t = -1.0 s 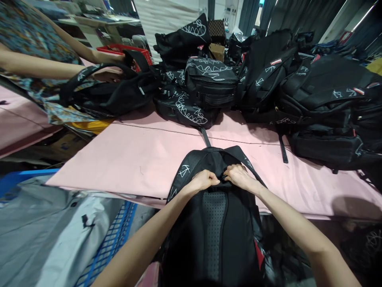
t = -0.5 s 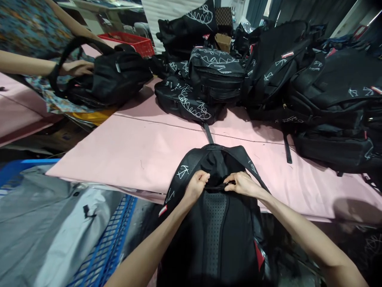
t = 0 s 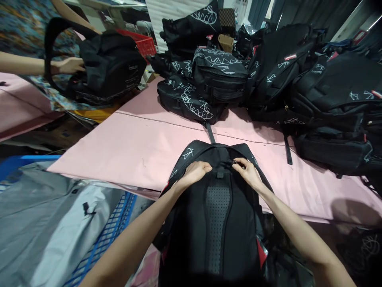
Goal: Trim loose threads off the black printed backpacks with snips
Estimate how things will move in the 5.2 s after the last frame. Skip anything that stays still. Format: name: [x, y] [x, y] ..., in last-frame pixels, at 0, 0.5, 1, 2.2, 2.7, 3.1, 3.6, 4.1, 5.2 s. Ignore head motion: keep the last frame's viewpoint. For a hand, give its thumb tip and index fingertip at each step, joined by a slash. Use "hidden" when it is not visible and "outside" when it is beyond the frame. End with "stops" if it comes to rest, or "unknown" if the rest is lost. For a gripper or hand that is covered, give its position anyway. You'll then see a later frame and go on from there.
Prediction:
black printed backpack: [215, 217] [215, 217] [216, 226] [213, 229] [232, 233] [230, 235] [219, 234] [222, 236] [221, 237]
left hand: [211, 168]/[210, 172] [213, 164]/[212, 168] [228, 194]/[222, 202] [168, 277]/[175, 262] [176, 283]/[193, 271] [175, 279]/[189, 267] [172, 284]/[175, 256] [168, 283]/[175, 263] outside
right hand: [233, 167]/[232, 162] [222, 164]/[228, 169] [222, 164]/[226, 168] outside outside outside outside/[273, 285] outside unknown

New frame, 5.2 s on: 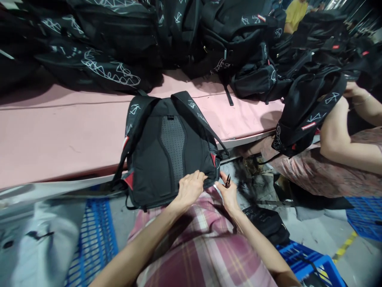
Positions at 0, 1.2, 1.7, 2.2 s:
black printed backpack: [172, 155] [169, 151] [175, 154] [129, 149]
black thread snips: hidden [222, 180] [220, 161] [199, 178]

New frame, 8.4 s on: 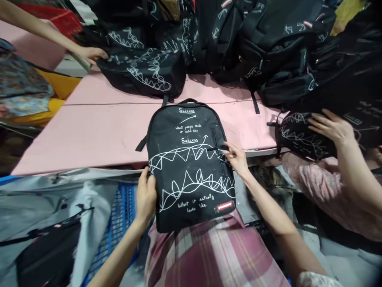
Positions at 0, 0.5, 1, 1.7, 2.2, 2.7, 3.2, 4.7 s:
black printed backpack: [190, 166] [190, 162] [197, 163] [197, 163] [197, 163] [197, 162] [200, 162] [199, 166]
black thread snips: [223, 151] [249, 159] [260, 199] [254, 205] [255, 205] [254, 203] [259, 196] [240, 200]
left hand: [157, 177]/[152, 165] [223, 198]/[228, 196] [252, 191]/[249, 191] [252, 192]/[252, 194] [252, 192]/[253, 194] [253, 191]/[252, 193] [239, 209]/[236, 206] [232, 206]/[231, 205]
right hand: [225, 152]/[224, 144] [239, 157]/[236, 157] [258, 203]/[256, 199] [255, 209]/[251, 206] [253, 206]/[250, 203] [252, 204]/[248, 202] [261, 198]/[258, 194] [246, 202]/[240, 199]

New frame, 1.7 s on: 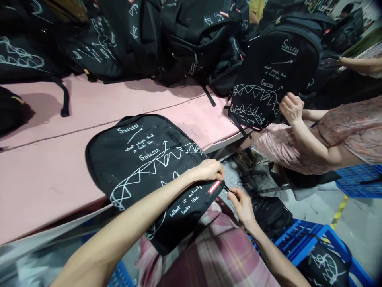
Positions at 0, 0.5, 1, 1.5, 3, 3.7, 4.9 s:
black thread snips: [227, 188] [228, 188] [227, 187] [230, 179] [212, 190] [215, 205] [227, 174]
left hand: [222, 178]/[223, 180] [222, 178]/[224, 179] [222, 177]/[223, 179] [214, 198]/[211, 197] [206, 199]/[206, 198] [202, 194]/[203, 199] [219, 209]/[217, 211]
right hand: [228, 192]/[227, 190] [226, 190]/[225, 189] [225, 189]/[222, 188] [231, 180]/[229, 177] [218, 190]/[212, 189] [219, 204]/[215, 212] [226, 179]/[224, 175]

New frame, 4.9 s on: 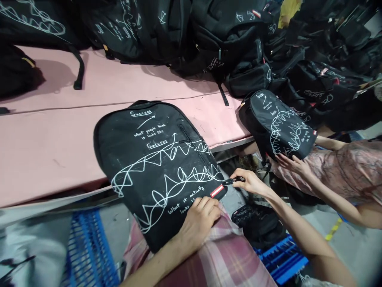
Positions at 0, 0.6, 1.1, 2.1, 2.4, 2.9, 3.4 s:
black thread snips: [234, 180] [230, 181] [229, 182] [220, 178] [235, 159] [200, 146] [197, 156]
left hand: [222, 216]/[220, 218] [217, 217]/[215, 221] [218, 217]/[215, 220] [212, 222]/[214, 225] [219, 221]/[226, 211] [185, 166]/[189, 166] [178, 163]/[182, 163]
right hand: [233, 185]/[231, 181] [230, 184]/[228, 182] [227, 186]/[225, 183] [220, 180]/[219, 178] [235, 162]/[234, 159] [200, 151]/[196, 142] [204, 158]/[194, 162]

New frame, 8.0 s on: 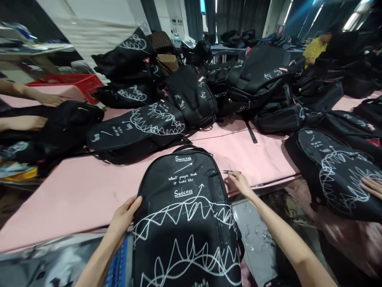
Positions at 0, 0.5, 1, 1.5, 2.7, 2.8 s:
black printed backpack: [181, 232] [179, 246] [169, 254] [172, 248] [178, 246] [180, 244]
black thread snips: [229, 172] [243, 172] [229, 209] [225, 254] [209, 203] hidden
right hand: [229, 177]/[228, 179] [242, 170]/[241, 174] [220, 212]/[232, 217] [218, 256]/[234, 259] [213, 203]/[203, 203] [191, 194]/[182, 192]

